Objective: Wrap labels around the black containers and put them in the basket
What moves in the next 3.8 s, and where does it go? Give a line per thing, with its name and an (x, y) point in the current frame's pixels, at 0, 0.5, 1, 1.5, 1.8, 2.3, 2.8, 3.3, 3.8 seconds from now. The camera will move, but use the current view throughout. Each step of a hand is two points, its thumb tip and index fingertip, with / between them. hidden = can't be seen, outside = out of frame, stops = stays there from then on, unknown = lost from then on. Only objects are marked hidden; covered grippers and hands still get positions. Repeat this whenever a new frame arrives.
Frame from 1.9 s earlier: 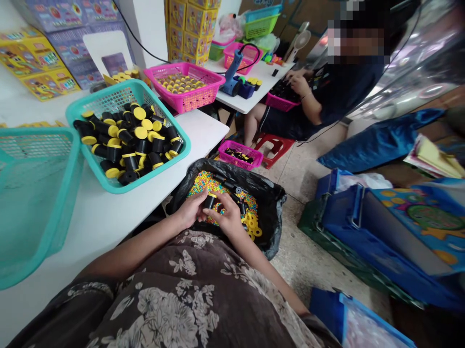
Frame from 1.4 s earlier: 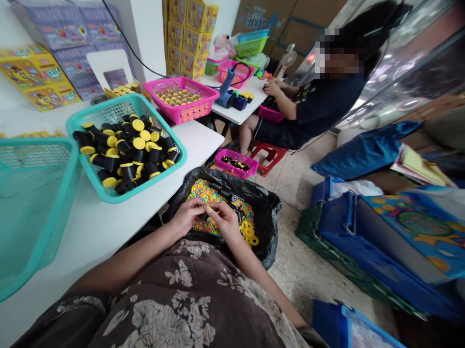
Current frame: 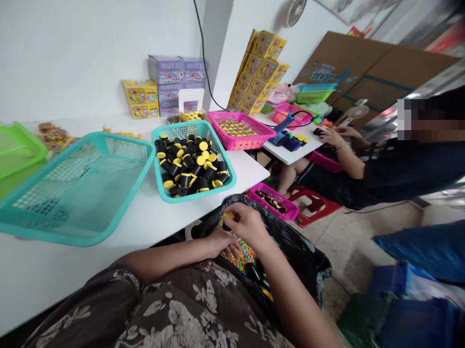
black cylindrical container: hidden hidden (268, 250) (245, 236) (236, 234) (242, 234) (236, 229) (238, 233) (239, 239)
yellow round lid: hidden hidden hidden hidden hidden hidden hidden (278, 276) (250, 244)
left hand: (241, 245)/(240, 238) (241, 240)/(240, 237) (242, 239)/(239, 237) (234, 229)/(231, 224) (233, 224)/(232, 222) (249, 242)/(246, 233) (248, 236)/(238, 227) (250, 243)/(242, 234) (254, 255)/(245, 243)
right hand: (225, 214)/(225, 213) (243, 196)/(243, 197) (269, 258)/(274, 259) (244, 242)/(240, 236) (234, 240)/(233, 232) (241, 242)/(242, 234) (287, 257)/(286, 260) (284, 284)/(279, 277) (252, 238)/(255, 238)

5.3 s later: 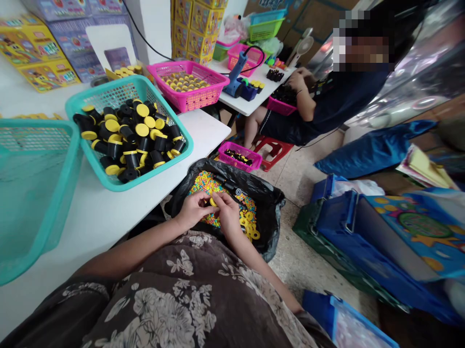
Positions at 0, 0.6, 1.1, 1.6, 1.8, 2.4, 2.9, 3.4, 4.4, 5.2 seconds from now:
yellow round lid: (213, 201) (211, 201) (213, 202) (215, 201) (215, 203) (211, 201) (212, 196) (208, 196) (202, 201) hidden
left hand: (221, 209)/(211, 206) (211, 204)/(207, 204) (217, 207)/(210, 204) (216, 197)/(212, 203) (216, 197)/(210, 204) (213, 195)/(207, 201) (213, 194)/(208, 199) (210, 192)/(205, 199) (203, 189)/(204, 200) (209, 193)/(202, 201)
right hand: (214, 194)/(214, 200) (209, 201)/(210, 201) (213, 199)/(215, 203) (214, 195)/(218, 200) (213, 196)/(213, 202) (211, 192)/(210, 200) (213, 189)/(210, 202) (211, 192)/(210, 199) (201, 201)/(203, 200) (221, 178)/(227, 180)

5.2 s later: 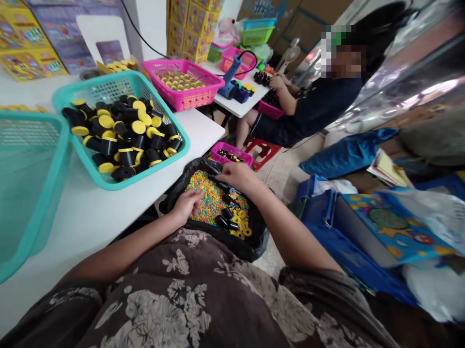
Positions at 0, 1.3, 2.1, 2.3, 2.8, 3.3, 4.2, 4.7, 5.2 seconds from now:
yellow round lid: hidden hidden hidden (239, 212) (212, 201) (210, 201) (208, 200) (207, 198) (207, 196)
left hand: (205, 192)/(198, 200) (209, 207)/(207, 199) (214, 210)/(211, 201) (213, 210)/(209, 204) (213, 211)/(209, 204) (210, 208)/(206, 202) (213, 205)/(203, 203) (209, 193)/(201, 201) (207, 191)/(201, 199)
right hand: (216, 177)/(222, 179) (205, 190)/(211, 198) (241, 214)/(241, 211) (241, 214)/(240, 214) (218, 200)/(214, 202) (209, 203)/(205, 201) (209, 196)/(213, 200) (209, 194)/(210, 197) (206, 198)/(207, 192)

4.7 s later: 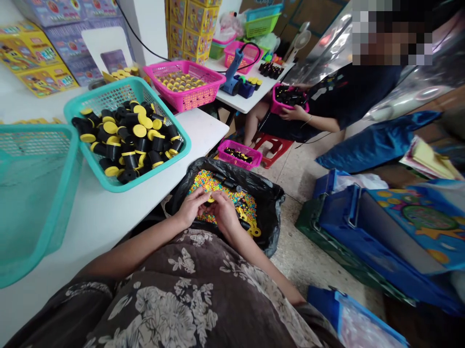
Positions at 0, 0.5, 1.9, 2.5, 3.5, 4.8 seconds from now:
black cylindrical container: hidden hidden hidden (222, 201) (213, 203) (209, 205)
left hand: (212, 193)/(205, 201) (209, 191)/(204, 199) (208, 190)/(204, 199) (208, 190)/(202, 200) (218, 209)/(216, 200) (220, 212)/(213, 206)
right hand: (212, 193)/(213, 197) (208, 198)/(209, 191) (199, 165)/(208, 167) (221, 207)/(220, 198) (210, 195)/(215, 204) (215, 199)/(222, 203)

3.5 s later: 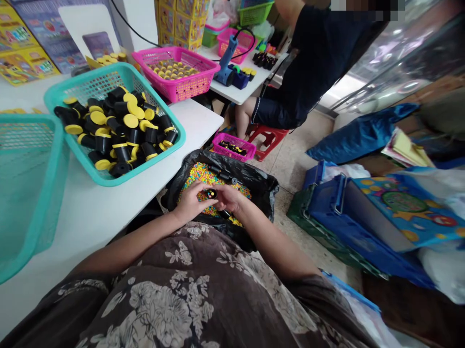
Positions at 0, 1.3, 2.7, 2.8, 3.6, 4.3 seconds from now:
black cylindrical container: (209, 194) (205, 196) (198, 196) (197, 194) (194, 191) hidden
yellow round lid: hidden (212, 196) (199, 191) (197, 190) (194, 186) hidden
left hand: (214, 200)/(212, 191) (216, 203)/(209, 198) (198, 180)/(199, 190) (196, 181)/(197, 190) (187, 177)/(197, 192) (205, 187)/(198, 197)
right hand: (206, 187)/(211, 195) (211, 191)/(218, 194) (199, 193)/(198, 189) (198, 193)/(195, 190) (189, 184)/(194, 187) (202, 167)/(205, 168)

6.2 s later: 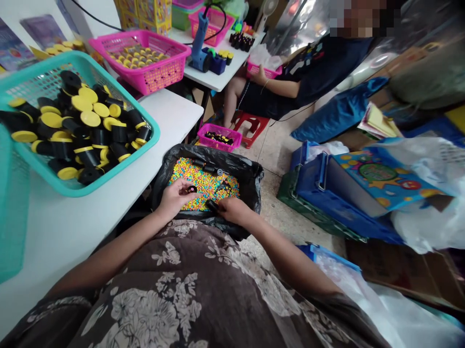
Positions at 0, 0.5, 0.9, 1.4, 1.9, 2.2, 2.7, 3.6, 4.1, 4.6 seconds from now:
black cylindrical container: (190, 189) (190, 195) (187, 194) (186, 191) (188, 188) (190, 191) (187, 192) (179, 187) hidden hidden
yellow round lid: hidden (200, 196) (195, 193) (193, 188) (194, 184) (192, 185) (188, 188) (179, 181) hidden hidden
black cylindrical container: hidden hidden hidden hidden hidden hidden hidden hidden (208, 207) (212, 193)
left hand: (201, 194)/(193, 188) (203, 202)/(198, 195) (203, 199)/(195, 193) (201, 196)/(193, 192) (199, 188)/(193, 192) (192, 181)/(191, 189) (189, 182)/(185, 190) (171, 173)/(182, 191) (187, 182)/(183, 190) (193, 191)/(189, 196)
right hand: (222, 212)/(221, 214) (202, 186)/(209, 190) (197, 187)/(203, 190) (193, 183)/(198, 188) (194, 178)/(199, 184) (193, 179)/(197, 185) (189, 181)/(194, 186) (177, 181)/(180, 184) (156, 128)/(162, 125) (208, 199)/(211, 194)

